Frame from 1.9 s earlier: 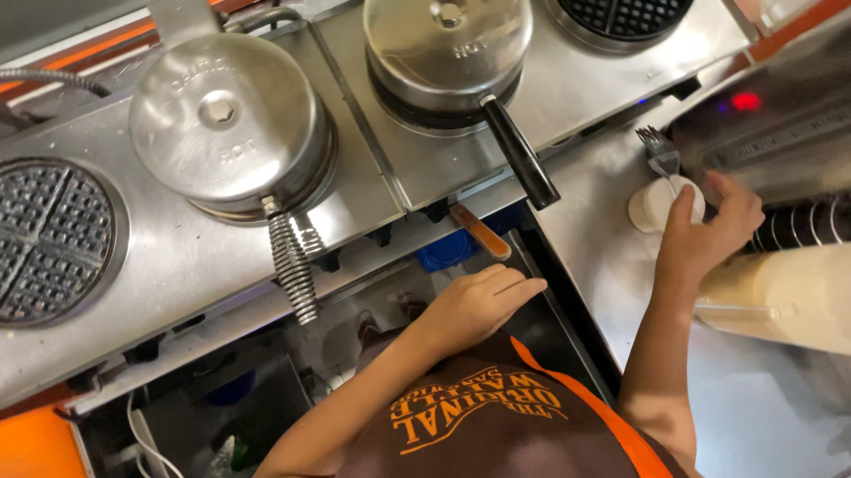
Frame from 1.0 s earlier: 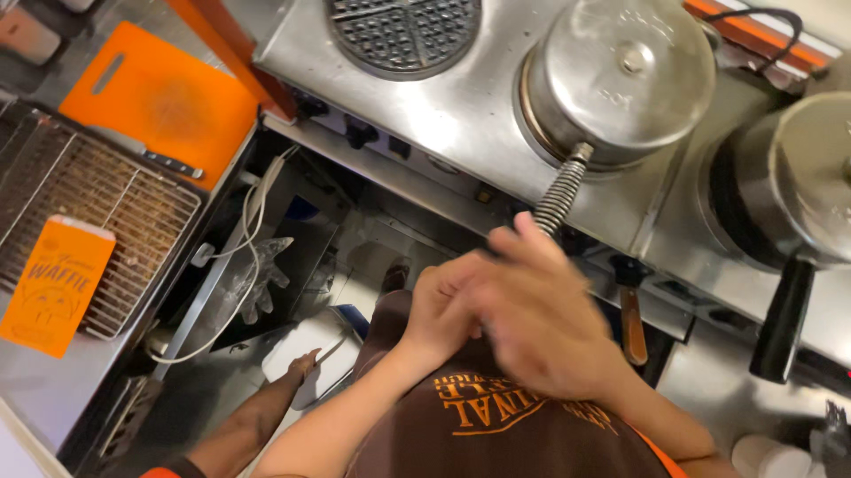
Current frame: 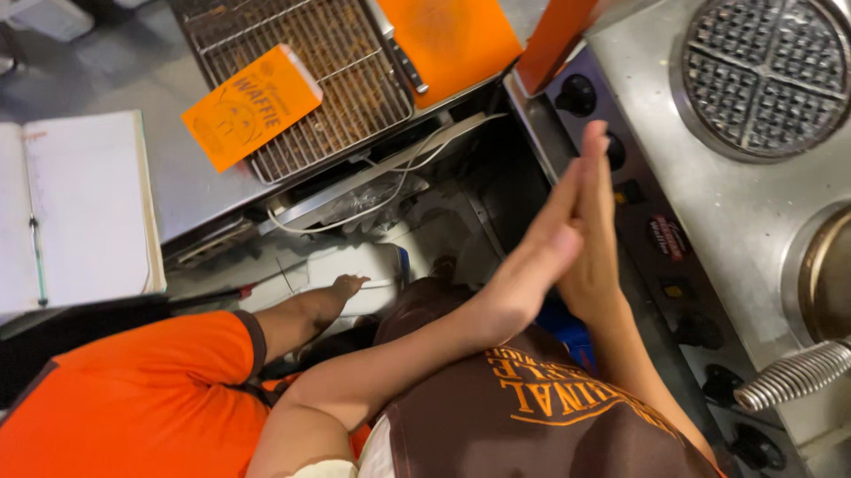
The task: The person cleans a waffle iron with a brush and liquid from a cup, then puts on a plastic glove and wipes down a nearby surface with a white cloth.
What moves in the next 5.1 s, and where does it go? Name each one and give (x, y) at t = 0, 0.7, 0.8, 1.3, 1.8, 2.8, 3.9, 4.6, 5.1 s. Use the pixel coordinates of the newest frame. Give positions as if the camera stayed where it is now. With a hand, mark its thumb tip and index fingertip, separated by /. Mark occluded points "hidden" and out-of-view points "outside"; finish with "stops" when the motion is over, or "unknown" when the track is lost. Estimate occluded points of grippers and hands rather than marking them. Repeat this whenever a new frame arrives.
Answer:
left hand: (564, 228)/(570, 163) (633, 329)/(599, 226) (631, 342)/(609, 249) (606, 377)/(558, 288) (578, 384)/(533, 302) (429, 298)/(465, 252) (277, 349)/(324, 383) (228, 377)/(258, 409) (218, 381)/(249, 413)
right hand: (555, 206)/(596, 137) (549, 238)/(557, 172) (549, 249)/(554, 187) (545, 287)/(539, 225) (531, 301)/(521, 238) (425, 415)/(400, 345) (511, 319)/(514, 276) (530, 297)/(520, 292) (542, 266)/(535, 259)

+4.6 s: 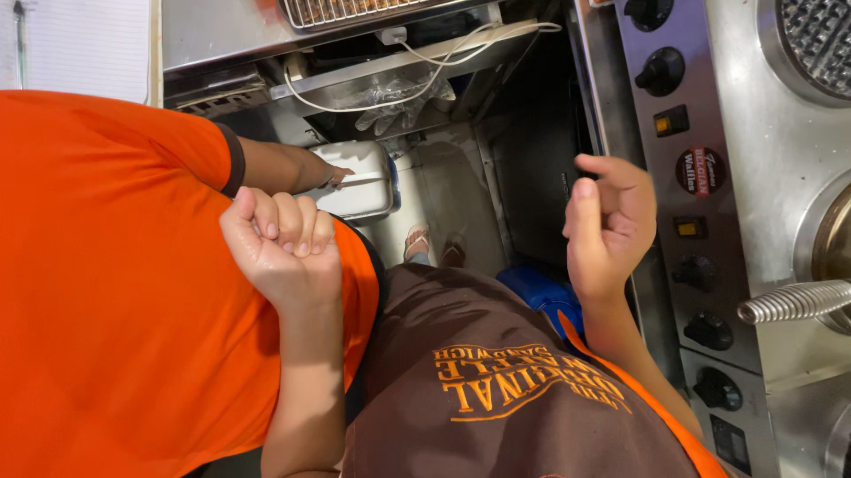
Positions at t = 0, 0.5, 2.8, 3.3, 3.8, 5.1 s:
left hand: (240, 192)/(265, 235) (230, 188)/(257, 232) outside/(290, 28) (236, 14)/(255, 40) outside/(124, 1) outside
right hand: (591, 183)/(576, 181) (612, 154)/(605, 148) unknown

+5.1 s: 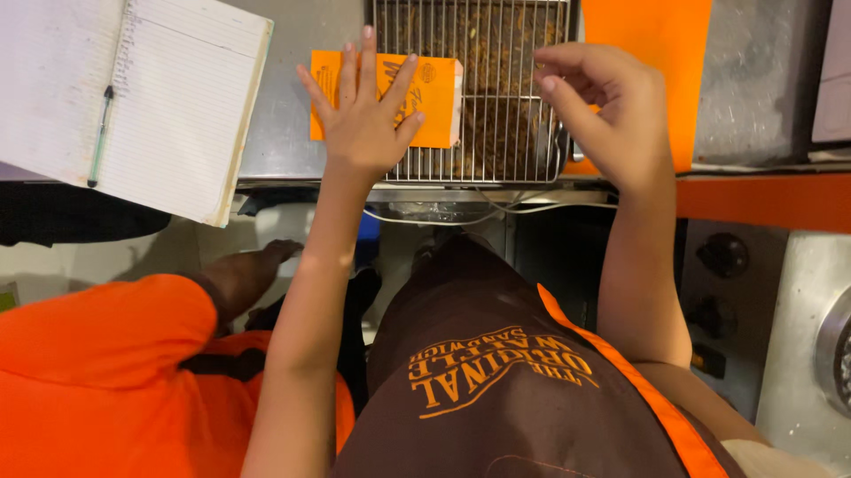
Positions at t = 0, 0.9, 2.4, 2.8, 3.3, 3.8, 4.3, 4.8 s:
clear plastic glove: (432, 211) (432, 211) (538, 299) (491, 315) (449, 275) (400, 329) (308, 340) (380, 278)
left hand: (420, 115)/(410, 54) (386, 212)/(357, 174) (513, 286)/(518, 302) (439, 319)/(424, 305) (450, 300)/(437, 234) (333, 242)/(374, 179) (203, 305)/(255, 209) (333, 202)/(371, 142)
right hand: (551, 79)/(543, 53) (488, 199)/(487, 190) (513, 326)/(507, 311) (534, 299)/(544, 271) (473, 329)/(476, 312) (431, 430)/(453, 421) (406, 412)/(427, 397) (381, 398)/(406, 355)

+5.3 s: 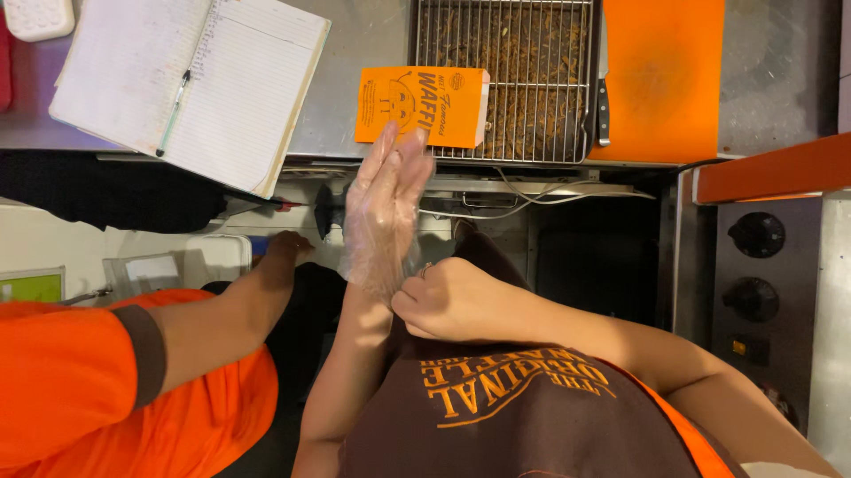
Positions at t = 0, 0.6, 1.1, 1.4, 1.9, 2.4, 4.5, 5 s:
clear plastic glove: (383, 219) (392, 226) (381, 231) (374, 253) (352, 368) outside outside outside
left hand: (386, 160)/(394, 134) (339, 155)/(444, 177) (382, 163)/(401, 182) (348, 169)/(396, 194) (352, 305)/(370, 314) outside outside outside
right hand: (408, 320)/(422, 308) (404, 316)/(418, 307) (414, 323)/(429, 313) (424, 327)/(418, 315) (434, 335)/(415, 338) outside outside outside

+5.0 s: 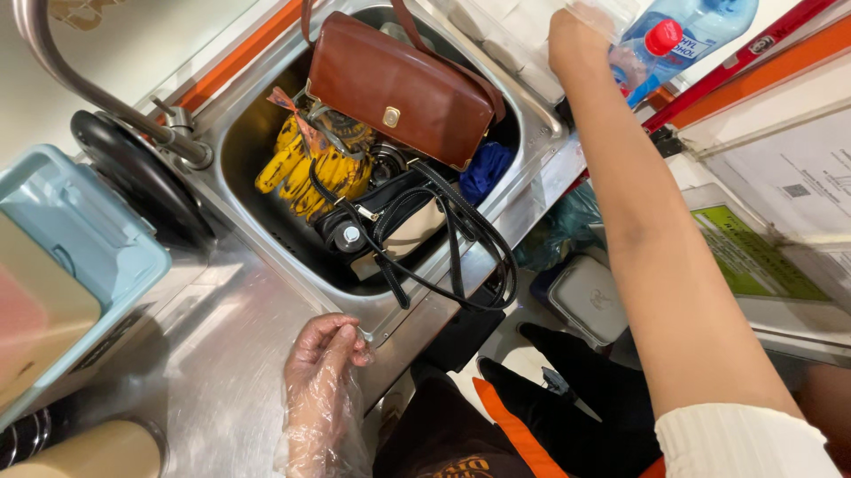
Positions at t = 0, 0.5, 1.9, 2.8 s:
clear plastic glove: (323, 396) (326, 376) outside outside
white cloth: (594, 19) hidden outside outside
left hand: (349, 327)/(353, 322) (309, 297)/(351, 258) outside outside

